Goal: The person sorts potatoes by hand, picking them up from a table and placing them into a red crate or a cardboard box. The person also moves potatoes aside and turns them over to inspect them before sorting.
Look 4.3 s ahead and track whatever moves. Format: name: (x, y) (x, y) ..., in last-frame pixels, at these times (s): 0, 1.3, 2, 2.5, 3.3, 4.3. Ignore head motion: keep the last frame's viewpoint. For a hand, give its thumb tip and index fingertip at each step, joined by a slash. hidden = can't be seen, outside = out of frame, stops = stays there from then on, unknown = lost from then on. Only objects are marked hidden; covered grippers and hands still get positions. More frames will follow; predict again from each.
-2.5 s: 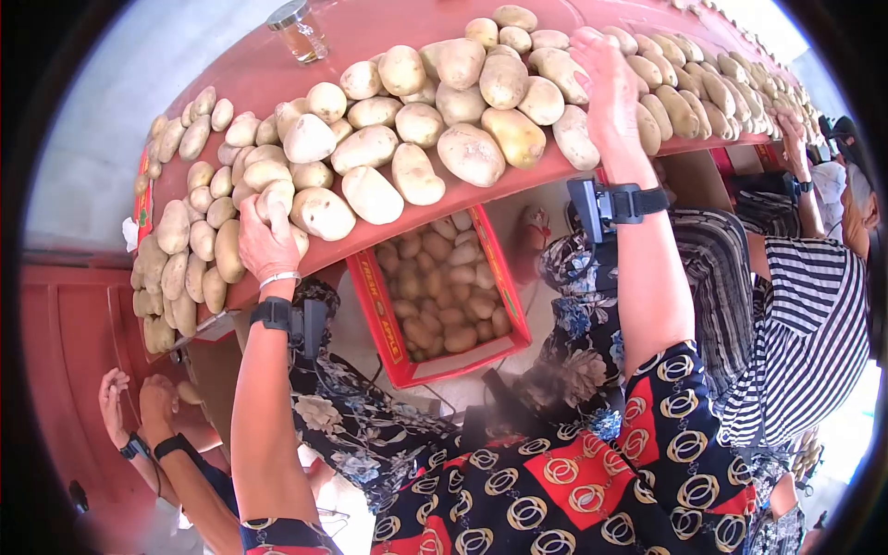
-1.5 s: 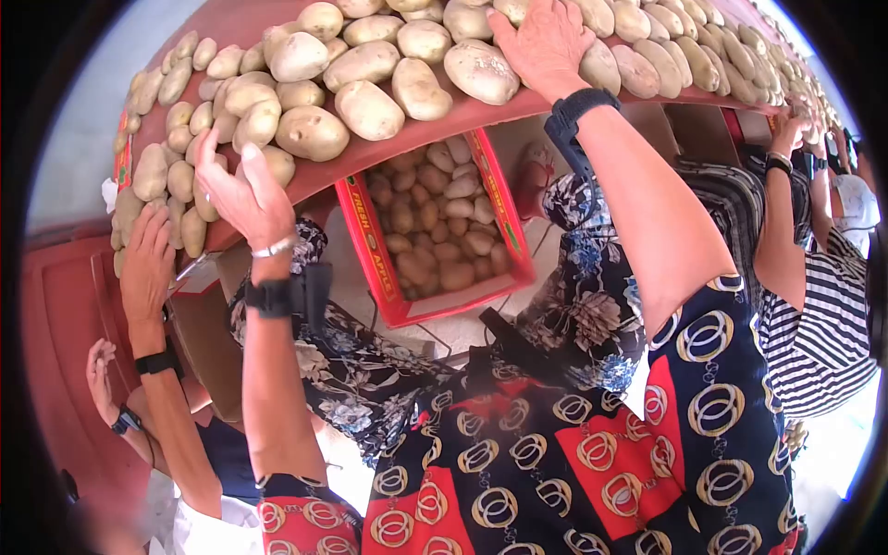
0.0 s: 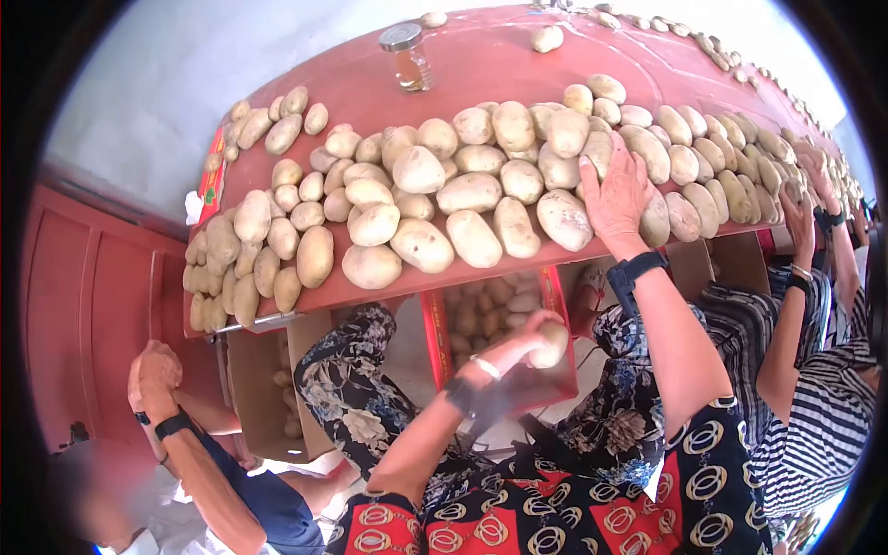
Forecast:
pale oval potato: (548, 344) (484, 153) stops
left hand: (548, 343)/(559, 323) (500, 145)/(452, 123) (520, 271)/(524, 261) (491, 322)/(495, 312) (484, 274)/(470, 229) (466, 210)/(457, 207)
right hand: (582, 164)/(615, 134) (594, 161)/(622, 137) (599, 164)/(620, 146) (601, 167)/(627, 138) (603, 167)/(631, 139) (594, 161)/(624, 131)

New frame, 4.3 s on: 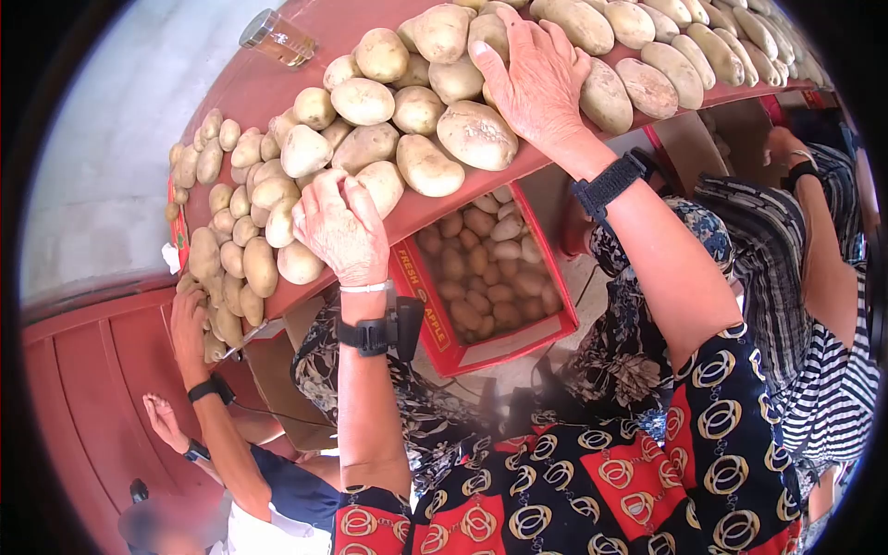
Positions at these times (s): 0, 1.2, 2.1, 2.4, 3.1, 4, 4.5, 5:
left hand: (349, 178)/(343, 177) (351, 189)/(332, 161) (412, 209)/(360, 171) (374, 224)/(316, 193) (412, 204)/(351, 178) (473, 308)/(473, 284) (481, 303)/(471, 291) (488, 308)/(483, 299)

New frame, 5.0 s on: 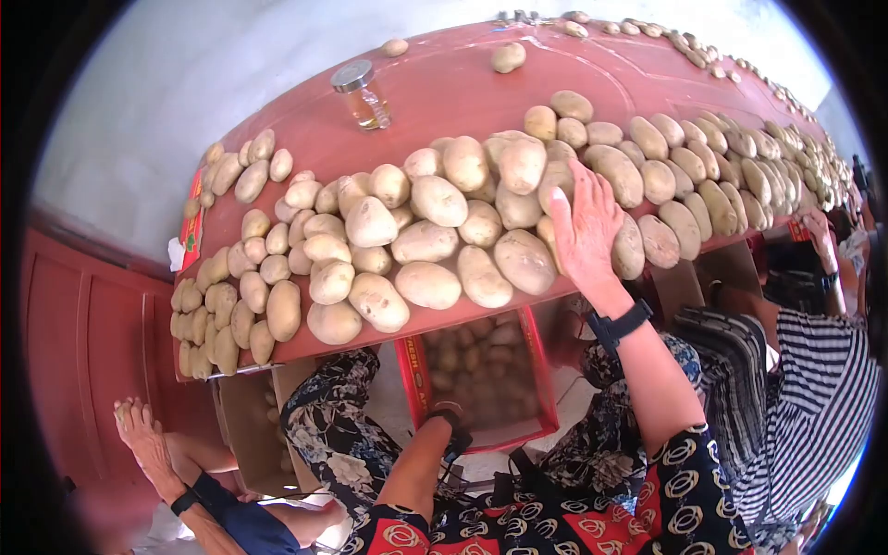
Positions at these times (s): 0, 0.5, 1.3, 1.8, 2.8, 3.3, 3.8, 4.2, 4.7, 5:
long tan potato: hidden (499, 337) (522, 220) (522, 220) (522, 220) (522, 204) (531, 213) stops
round yellowish potato: hidden hidden hidden hidden hidden hidden (459, 277) (484, 185) (484, 198) (487, 201)
left hand: (476, 402)/(471, 393) (474, 346)/(481, 321) (501, 249)/(505, 223) (458, 369)/(466, 355) (449, 379)/(446, 379) (481, 373)/(465, 362) (463, 275)/(447, 239) (501, 206)/(466, 165) (480, 216)/(459, 187) (489, 221)/(476, 196)
right hand: (552, 195)/(576, 160) (677, 154)/(651, 136) (662, 147)/(626, 134) (651, 144)/(614, 138) (558, 189)/(560, 160) (524, 227)/(529, 199) (532, 224)/(551, 180) (527, 223)/(554, 168) (519, 220)/(546, 168) (523, 219)/(545, 166)

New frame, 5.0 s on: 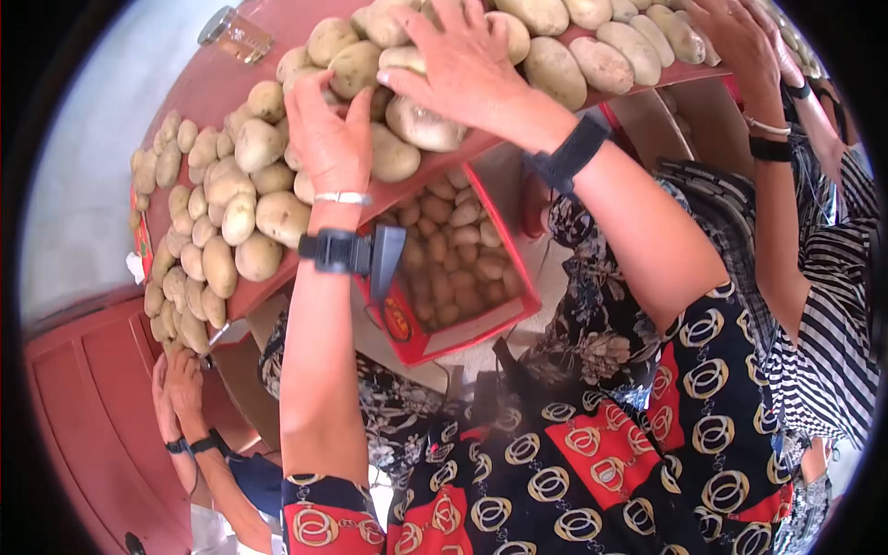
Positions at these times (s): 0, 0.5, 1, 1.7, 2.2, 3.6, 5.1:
long tan potato: (404, 62) (421, 76) stops
large oblong yellowish potato: hidden hidden hidden hidden (387, 240) (342, 131) (342, 131)
left hand: (364, 91)/(334, 70) (367, 219)/(361, 206) (412, 264)/(408, 241) (428, 261)/(422, 239) (400, 284)/(368, 215) (333, 163)/(308, 127) (388, 319)/(394, 297)
right hand: (396, 73)/(406, 9) (406, 48)/outside (407, 32)/outside outside outside outside (443, 9)/outside

